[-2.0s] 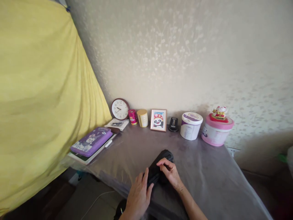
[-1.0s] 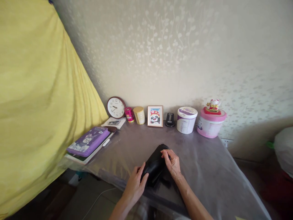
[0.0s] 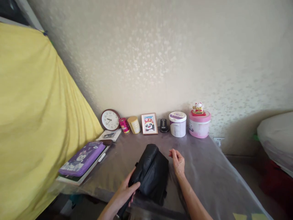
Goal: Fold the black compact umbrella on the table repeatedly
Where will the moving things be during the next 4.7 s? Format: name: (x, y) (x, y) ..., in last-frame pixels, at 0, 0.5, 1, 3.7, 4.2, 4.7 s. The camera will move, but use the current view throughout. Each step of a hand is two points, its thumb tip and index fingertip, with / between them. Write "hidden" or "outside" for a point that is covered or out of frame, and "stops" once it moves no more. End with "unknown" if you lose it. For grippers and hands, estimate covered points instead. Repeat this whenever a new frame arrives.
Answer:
black compact umbrella: (150, 171) (148, 164) (150, 167) (161, 165) (163, 166) (164, 168)
left hand: (140, 181)/(137, 173) (137, 180)/(138, 180) (142, 179)/(137, 188) (153, 188)/(151, 173) (158, 196)/(154, 176) (156, 201)/(154, 176)

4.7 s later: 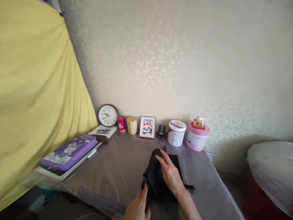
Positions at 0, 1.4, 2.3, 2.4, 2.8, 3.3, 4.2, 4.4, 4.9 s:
black compact umbrella: (158, 176) (165, 178) (159, 176) (159, 175) (159, 177) (160, 179) (158, 177) stops
left hand: (145, 211)/(146, 183) (150, 202)/(154, 183) (143, 196)/(154, 181) (143, 196)/(154, 181) (143, 198)/(153, 181) (145, 200)/(152, 180) (146, 199)/(151, 182) (146, 199)/(150, 184) (147, 200)/(148, 185)
right hand: (165, 165)/(157, 156) (148, 158)/(147, 161) (156, 152)/(154, 152) (156, 152)/(154, 151) (159, 154)/(157, 153) (177, 185)/(181, 180) (150, 168)/(150, 163) (148, 169)/(148, 163) (148, 170)/(147, 164)

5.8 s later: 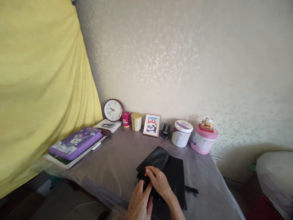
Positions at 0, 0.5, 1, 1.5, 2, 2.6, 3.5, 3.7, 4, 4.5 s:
left hand: (148, 195)/(152, 182) (154, 195)/(158, 181) (153, 193)/(157, 180) (155, 190)/(158, 180) (151, 194)/(157, 183) (152, 196)/(157, 179) (148, 195)/(151, 184) stops
right hand: (148, 169)/(144, 168) (148, 169)/(144, 170) (155, 169)/(151, 166) (158, 152)/(155, 149) (147, 171)/(143, 175) (177, 186)/(184, 179) (152, 170)/(156, 159) (150, 171)/(154, 159) (149, 172)/(151, 160) (141, 176)/(139, 168)

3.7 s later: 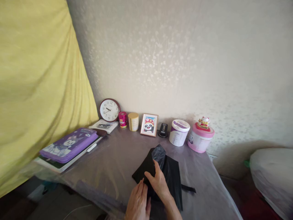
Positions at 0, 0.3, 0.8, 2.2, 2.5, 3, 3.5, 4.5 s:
left hand: (147, 196)/(148, 185) (145, 197)/(147, 184) (145, 198)/(149, 185) (141, 195)/(145, 187) (144, 177)/(148, 174) (154, 181)/(159, 175) (151, 188)/(156, 172) (150, 185)/(152, 171)
right hand: (148, 172)/(151, 160) (146, 173)/(149, 161) (139, 177)/(136, 169) (143, 177)/(139, 184) (139, 188)/(133, 186) (149, 196)/(145, 204) (178, 181)/(180, 177) (154, 171)/(158, 162)

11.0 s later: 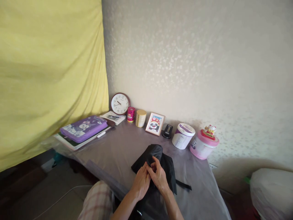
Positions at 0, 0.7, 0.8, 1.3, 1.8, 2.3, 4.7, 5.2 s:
black compact umbrella: (154, 168) (154, 171) (154, 170) (154, 172) (153, 167) (154, 168) (169, 159) (163, 166)
left hand: (151, 171)/(153, 165) (150, 167)/(154, 161) (153, 166)/(157, 162) (153, 171)/(156, 164) (155, 179)/(156, 164) (154, 180)/(156, 165) (155, 171)/(157, 155) (149, 178)/(144, 155)
right hand: (149, 165)/(151, 157) (149, 170)/(144, 168) (150, 172)/(145, 166) (158, 176)/(154, 173) (155, 152)/(152, 150) (155, 153)/(152, 151) (136, 179)/(131, 180) unknown

